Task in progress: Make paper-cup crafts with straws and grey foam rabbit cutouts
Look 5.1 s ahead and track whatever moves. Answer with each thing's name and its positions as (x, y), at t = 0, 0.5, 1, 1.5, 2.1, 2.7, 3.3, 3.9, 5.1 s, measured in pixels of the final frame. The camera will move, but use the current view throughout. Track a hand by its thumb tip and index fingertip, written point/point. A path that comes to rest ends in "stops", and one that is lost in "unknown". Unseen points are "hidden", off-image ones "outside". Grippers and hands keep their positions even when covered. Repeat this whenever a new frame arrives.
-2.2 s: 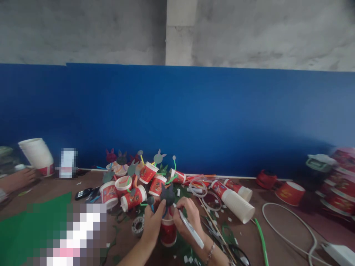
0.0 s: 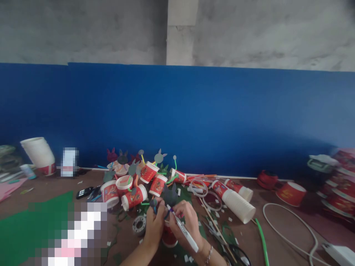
white marker pen: (185, 231) (184, 231) (184, 230) (189, 235) (186, 234) (185, 232) (206, 224) (202, 188) (193, 186)
right hand: (174, 213)/(177, 218) (174, 213)/(177, 217) (174, 213)/(177, 217) (176, 214)/(177, 217) (175, 214)/(176, 218) (175, 214)/(176, 217) (190, 200)/(190, 206) (192, 186)/(193, 194) (186, 189)/(188, 197)

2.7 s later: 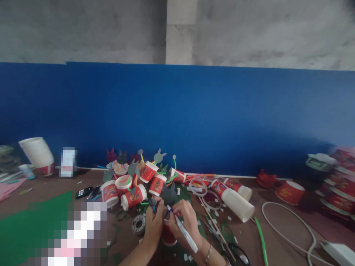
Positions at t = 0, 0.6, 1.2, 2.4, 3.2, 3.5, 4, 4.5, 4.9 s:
red paper cup craft with grey foam rabbit and blue and pink straws: (169, 230) (170, 227) (169, 226) (170, 226) (169, 226) (167, 226) (145, 213) stops
white marker pen: (184, 231) (205, 222) (201, 187) (193, 185) (188, 185) (173, 188) (183, 186) (179, 189) (177, 190)
left hand: (164, 200)/(164, 204) (162, 199)/(163, 202) (161, 199)/(160, 201) (162, 199)/(161, 201) (162, 199)/(160, 202) (160, 200)/(158, 202) (153, 187)/(154, 193) unknown
right hand: (174, 213)/(175, 216) (190, 200)/(190, 205) (192, 185)/(192, 193) (186, 189)/(188, 196) (179, 187)/(179, 196) (169, 197)/(171, 199) (174, 188)/(175, 195) (171, 193)/(171, 200) (170, 195)/(169, 201)

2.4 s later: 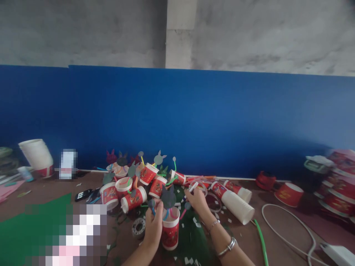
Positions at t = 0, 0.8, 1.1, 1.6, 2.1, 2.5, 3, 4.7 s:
red paper cup craft with grey foam rabbit and blue and pink straws: (170, 229) (169, 229) (168, 229) (145, 216) (147, 216) (148, 216) (149, 216) (170, 205)
white marker pen: (193, 187) (188, 187) (174, 190) (183, 188) (179, 191) (177, 192) (170, 193) hidden
left hand: (163, 201)/(161, 203) (162, 202)/(160, 205) (160, 202)/(159, 204) (153, 189)/(154, 195) unknown
right hand: (186, 191)/(188, 199) (180, 189)/(180, 198) (169, 199)/(171, 202) (175, 190)/(175, 197) (171, 195)/(172, 202) (170, 197)/(170, 204) (165, 203)/(162, 201) (166, 212)/(169, 196)

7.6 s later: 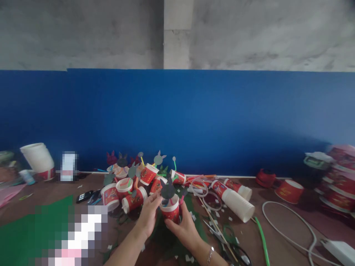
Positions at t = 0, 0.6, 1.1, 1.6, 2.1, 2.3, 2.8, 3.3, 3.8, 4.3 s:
red paper cup craft with grey foam rabbit and blue and pink straws: (171, 209) (172, 208) (172, 208) (175, 205) (162, 198) (163, 198) (167, 200) (168, 200) (170, 197) (173, 195)
left hand: (166, 195)/(169, 190) (162, 193)/(165, 192) (159, 191)/(161, 192) (167, 197)/(167, 188) (166, 196)/(167, 191) (166, 196)/(168, 196) (175, 206)/(174, 201) (173, 206)/(174, 200) (173, 209)/(172, 196) (173, 211)/(172, 192)
right hand: (167, 221)/(171, 200) (168, 217)/(173, 199) (169, 216)/(174, 199) (171, 210)/(176, 198) (175, 209)/(172, 204) (170, 213)/(170, 218) (171, 214)/(169, 219) (172, 212)/(170, 218) (173, 210)/(172, 217) (175, 206)/(175, 215)

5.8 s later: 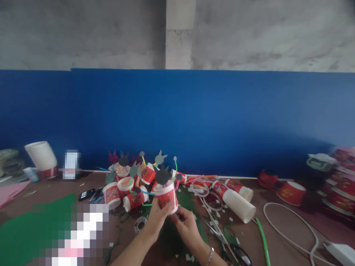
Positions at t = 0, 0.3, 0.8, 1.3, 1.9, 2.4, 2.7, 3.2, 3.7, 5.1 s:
red paper cup craft with grey foam rabbit and blue and pink straws: (167, 198) (164, 196) (164, 197) (166, 199) (174, 203) (182, 203) (181, 205) stops
left hand: (173, 201)/(171, 195) (172, 199)/(168, 193) (172, 198)/(167, 191) (172, 200)/(168, 193) (182, 215)/(179, 199) (170, 199)/(171, 194) (169, 201)/(170, 198) (170, 203)/(170, 197) (171, 201)/(171, 203) (169, 201)/(167, 203)
right hand: (170, 212)/(169, 217) (168, 213)/(167, 223) (166, 216)/(166, 225) (166, 216)/(167, 225) (179, 203)/(179, 193) (182, 200)/(183, 190) (183, 201)/(179, 192) (184, 202)/(179, 193) (184, 201)/(180, 193) (182, 203)/(178, 195)

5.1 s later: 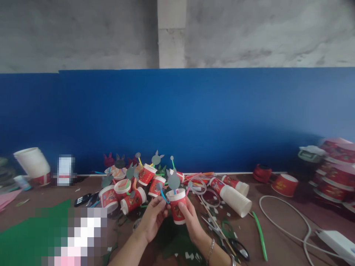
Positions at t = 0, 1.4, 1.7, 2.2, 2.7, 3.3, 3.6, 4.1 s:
left hand: (167, 201)/(165, 202) (168, 205)/(169, 199) (169, 204)/(169, 199) (166, 200)/(167, 196) (164, 199)/(164, 201) (168, 204)/(168, 195) (166, 204)/(165, 195) (166, 199)/(165, 197)
right hand: (180, 202)/(176, 194) (174, 207)/(173, 196) (174, 208)/(173, 195) (179, 202)/(178, 192) (178, 202)/(176, 193) (175, 205)/(174, 194) (175, 207)/(173, 195) (177, 203)/(176, 192)

